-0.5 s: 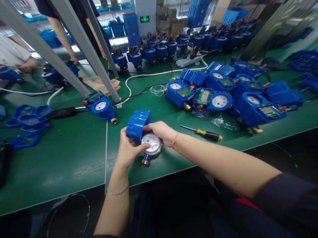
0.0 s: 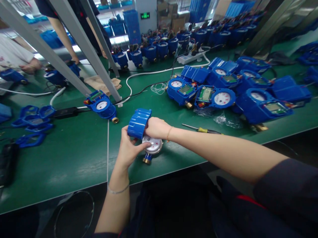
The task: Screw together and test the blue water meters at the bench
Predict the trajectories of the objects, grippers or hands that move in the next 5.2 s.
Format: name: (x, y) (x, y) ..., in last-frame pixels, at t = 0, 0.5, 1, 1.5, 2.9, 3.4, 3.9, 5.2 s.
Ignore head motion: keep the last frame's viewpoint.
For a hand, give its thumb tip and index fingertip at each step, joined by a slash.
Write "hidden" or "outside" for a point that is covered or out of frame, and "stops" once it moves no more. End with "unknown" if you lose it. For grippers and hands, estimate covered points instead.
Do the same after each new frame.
blue water meter: (147, 137) (151, 135) (156, 135) (154, 137) hidden (61, 125) stops
blue water meter: (181, 91) (181, 91) (181, 91) (181, 91) (181, 91) (181, 91) (181, 93) (167, 135)
left hand: (152, 143)/(134, 128) (150, 140)/(137, 128) (150, 151)/(152, 145) (151, 153)/(146, 148) unknown

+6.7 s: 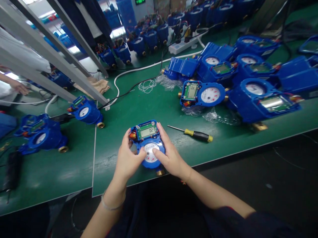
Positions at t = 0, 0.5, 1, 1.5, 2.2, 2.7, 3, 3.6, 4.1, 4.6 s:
yellow and black screwdriver: (192, 134) (192, 134) (192, 134) (192, 134) (192, 134) (192, 134) (192, 134) (192, 134) (192, 134) (204, 144)
left hand: (146, 146)/(131, 128) (146, 147)/(131, 128) (143, 147)/(128, 121) (145, 149)/(129, 125) (138, 148)/(129, 136) (141, 148)/(139, 144) (142, 148)/(139, 144) (142, 152)/(139, 144) (153, 172)/(148, 159) (153, 168)/(158, 155)

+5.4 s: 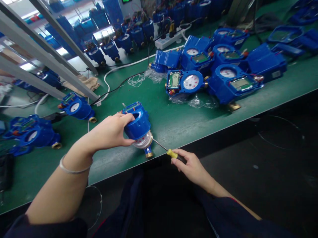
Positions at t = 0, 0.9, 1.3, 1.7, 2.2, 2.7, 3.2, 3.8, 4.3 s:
yellow and black screwdriver: (173, 154) (173, 152) (174, 153) (172, 155) (173, 152) (186, 155) (168, 152) (181, 145) (171, 133)
left hand: (133, 138)/(132, 127) (137, 138)/(135, 128) (137, 138)/(136, 127) (138, 138)/(137, 128) (139, 138)/(137, 127) (139, 138)/(137, 127) (139, 138)/(137, 126) (139, 138)/(137, 127) (143, 128)/(139, 125)
right hand: (172, 159)/(167, 155) (173, 155)/(168, 148) (174, 156)/(170, 149) (173, 157)/(168, 151) (175, 154)/(169, 149) (178, 155)/(174, 151) (170, 154)/(164, 149) (179, 145)/(175, 139) (149, 145)/(149, 134)

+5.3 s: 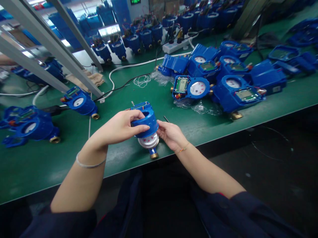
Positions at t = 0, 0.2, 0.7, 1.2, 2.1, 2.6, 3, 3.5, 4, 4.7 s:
left hand: (150, 127)/(145, 126) (150, 126)/(144, 124) (151, 124)/(144, 123) (148, 124)/(142, 122) (157, 142)/(155, 132) (157, 147)/(161, 137) (156, 148)/(128, 134) (159, 143)/(130, 129) (163, 140)/(138, 126) (155, 144)/(128, 127)
right hand: (154, 120)/(154, 124) (154, 127)/(153, 125) (150, 125)/(150, 129) (145, 120)/(152, 127) (196, 101)/(193, 104) (191, 114)/(192, 108) (156, 133)/(156, 121) (154, 128)/(156, 118) (158, 125)/(157, 117) (151, 136)/(154, 117)

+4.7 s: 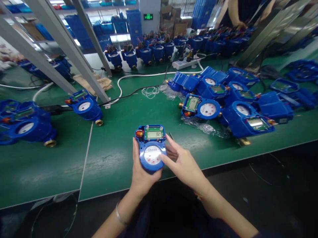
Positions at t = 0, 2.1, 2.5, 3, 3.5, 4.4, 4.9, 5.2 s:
blue water meter: (152, 149) hidden hidden hidden hidden outside stops
blue water meter: (202, 108) (200, 108) (198, 110) (201, 111) (193, 108) (147, 148) stops
right hand: (160, 156)/(163, 134) (206, 107)/(212, 100) (202, 112)/(206, 107) (202, 111)/(199, 109) (193, 105)/(197, 102) (149, 147)/(148, 145) (151, 150)/(158, 135) (151, 150)/(156, 135)

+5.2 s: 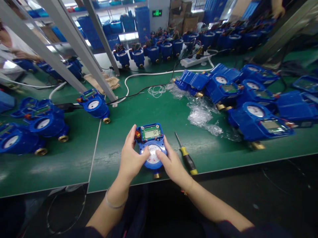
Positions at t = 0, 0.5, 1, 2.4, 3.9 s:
yellow and black screwdriver: (186, 154) (186, 154) (188, 152) (174, 180) (184, 167)
left hand: (148, 146)/(135, 125) (144, 166)/(140, 150) (151, 166)/(154, 157) (156, 157)/(152, 143) (164, 149)/(154, 144)
right hand: (156, 149)/(161, 134) (178, 149)/(178, 137) (188, 157)/(188, 146) (178, 184)/(174, 176) (189, 173)/(182, 163)

